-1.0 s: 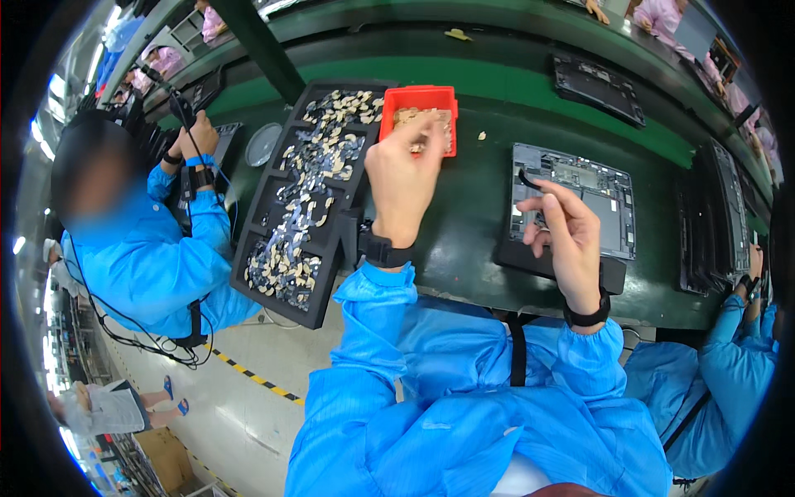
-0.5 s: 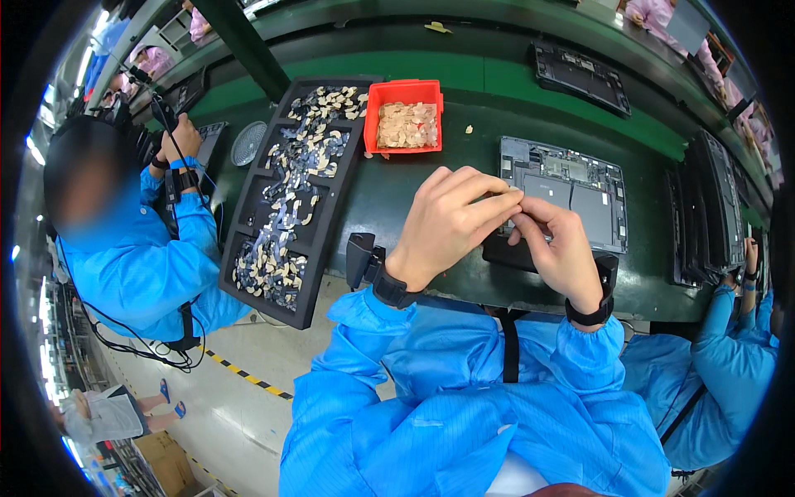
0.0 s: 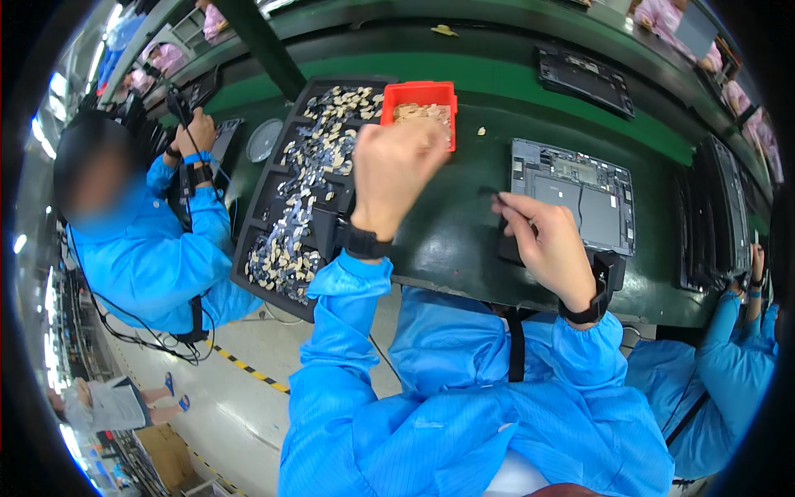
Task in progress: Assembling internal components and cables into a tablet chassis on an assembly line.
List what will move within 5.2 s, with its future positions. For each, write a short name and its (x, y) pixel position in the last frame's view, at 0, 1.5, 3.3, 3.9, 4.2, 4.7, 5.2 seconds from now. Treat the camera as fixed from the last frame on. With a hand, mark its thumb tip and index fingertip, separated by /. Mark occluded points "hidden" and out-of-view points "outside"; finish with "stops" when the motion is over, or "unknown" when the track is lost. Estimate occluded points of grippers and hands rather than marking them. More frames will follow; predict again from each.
open gray tablet chassis on black base: (573, 204) (553, 273) (550, 270) (552, 268) (552, 268) (550, 271) (548, 276)
small black flex cable: (493, 196) (599, 257) (591, 254) (586, 254) stops
left hand: (439, 141)/(435, 133) (569, 268)/(583, 244) (565, 259)/(584, 241) stops
right hand: (511, 211)/(500, 198) (608, 260)/(606, 258) (600, 247)/(597, 250) stops

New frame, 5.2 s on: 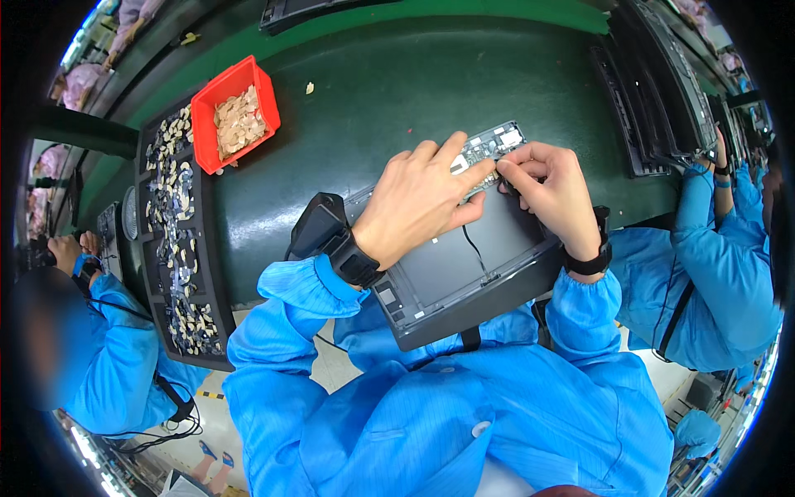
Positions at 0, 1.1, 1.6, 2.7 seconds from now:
open gray tablet chassis on black base: (455, 229) (471, 222) (472, 220) (458, 232)
left hand: (473, 195)/(485, 166) (529, 200)/(530, 187) (528, 195)/(531, 183) (515, 301)/(540, 200)
right hand: (508, 164)/(508, 167) (550, 175)/(544, 169) (567, 186)/(552, 164) (551, 247)/(545, 267)

